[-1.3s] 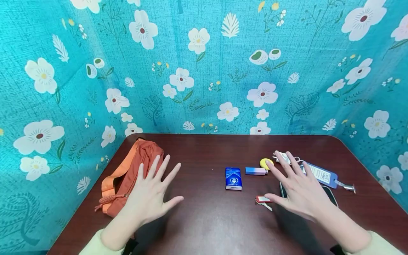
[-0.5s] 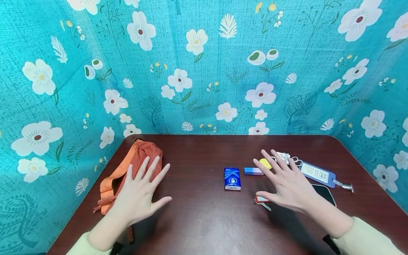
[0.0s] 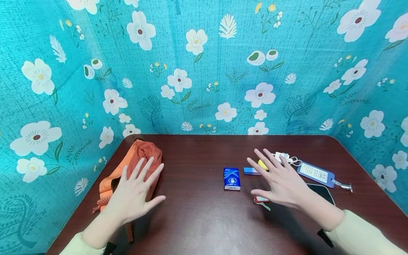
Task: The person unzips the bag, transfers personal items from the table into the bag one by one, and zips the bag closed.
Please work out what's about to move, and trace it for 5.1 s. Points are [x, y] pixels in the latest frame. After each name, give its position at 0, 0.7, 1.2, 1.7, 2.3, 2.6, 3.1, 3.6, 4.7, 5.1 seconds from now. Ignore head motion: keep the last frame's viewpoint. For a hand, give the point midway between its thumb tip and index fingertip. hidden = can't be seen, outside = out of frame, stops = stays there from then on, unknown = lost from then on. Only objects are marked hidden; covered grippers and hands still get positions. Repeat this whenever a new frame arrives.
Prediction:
orange zippered waist bag: [133, 176] [133, 176] [133, 176] [133, 176] [133, 176] [133, 176] [138, 182] [139, 183] [163, 179] [175, 179]
left hand: [167, 181] [155, 179] [142, 175] [131, 174] [128, 178] [129, 177] [130, 181] [130, 176] [158, 170] [170, 170]
right hand: [253, 177] [246, 174] [243, 175] [238, 177] [233, 182] unknown

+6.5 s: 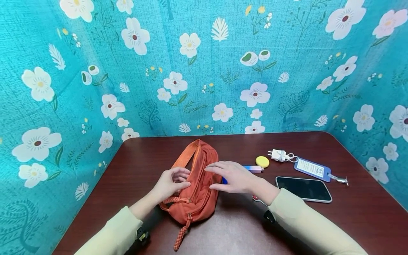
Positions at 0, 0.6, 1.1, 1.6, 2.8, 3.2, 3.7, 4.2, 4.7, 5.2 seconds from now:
left hand: [193, 179] [189, 195] [193, 189] [194, 185] [194, 185] [193, 186] [193, 186] [193, 187] [195, 189] [194, 190]
right hand: [210, 179] [207, 184] [206, 187] [202, 192] [201, 200] [202, 198] [205, 199] [203, 197] [203, 196] [205, 187]

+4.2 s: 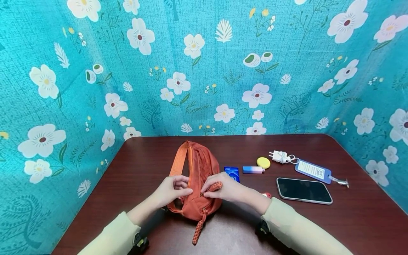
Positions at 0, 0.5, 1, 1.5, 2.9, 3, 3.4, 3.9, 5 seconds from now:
left hand: [195, 187] [197, 188] [196, 190] [196, 191] [196, 200] [195, 196] [198, 184] stops
right hand: [205, 196] [205, 195] [207, 186] [210, 170] [213, 144] [213, 144] [213, 143] [214, 147] [228, 158]

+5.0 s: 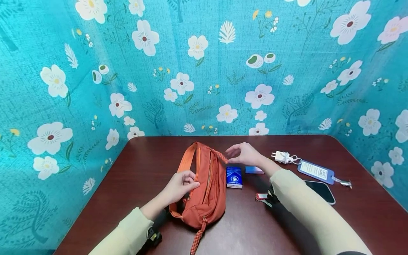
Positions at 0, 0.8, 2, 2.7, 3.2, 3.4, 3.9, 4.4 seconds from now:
left hand: [201, 183] [200, 183] [197, 184] [185, 182] [194, 178] [196, 176] stops
right hand: [231, 157] [220, 174] [218, 179] [231, 179] [228, 181] [228, 182] [233, 182] [227, 182]

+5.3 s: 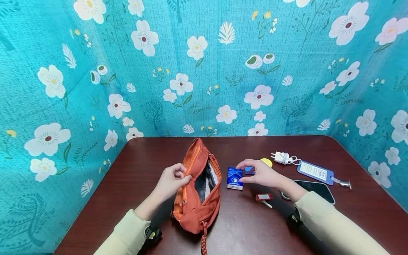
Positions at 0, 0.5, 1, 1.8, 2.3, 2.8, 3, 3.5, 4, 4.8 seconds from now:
blue tissue pack: [235, 178] [235, 178] [236, 178] [237, 170] [229, 163] [218, 170] [214, 172] [211, 177] [209, 182] [206, 185]
right hand: [242, 175] [241, 177] [240, 178] [242, 171] [236, 163] [225, 168] [221, 171] [217, 174] [214, 180] [213, 183]

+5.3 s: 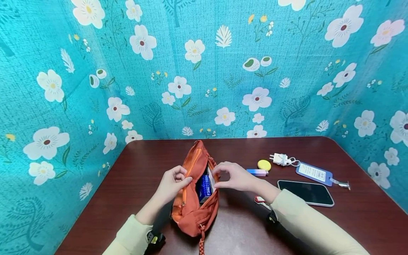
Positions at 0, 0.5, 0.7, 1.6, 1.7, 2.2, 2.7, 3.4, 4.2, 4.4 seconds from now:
key with red tag: [260, 201] [260, 201] [260, 201] [260, 201] [260, 201] [260, 201] [258, 201] [258, 202] [255, 194] [255, 191]
right hand: [217, 181] [227, 177] [231, 175] [257, 189] [259, 192] [261, 201] [259, 202] [260, 203] [257, 190] [255, 186]

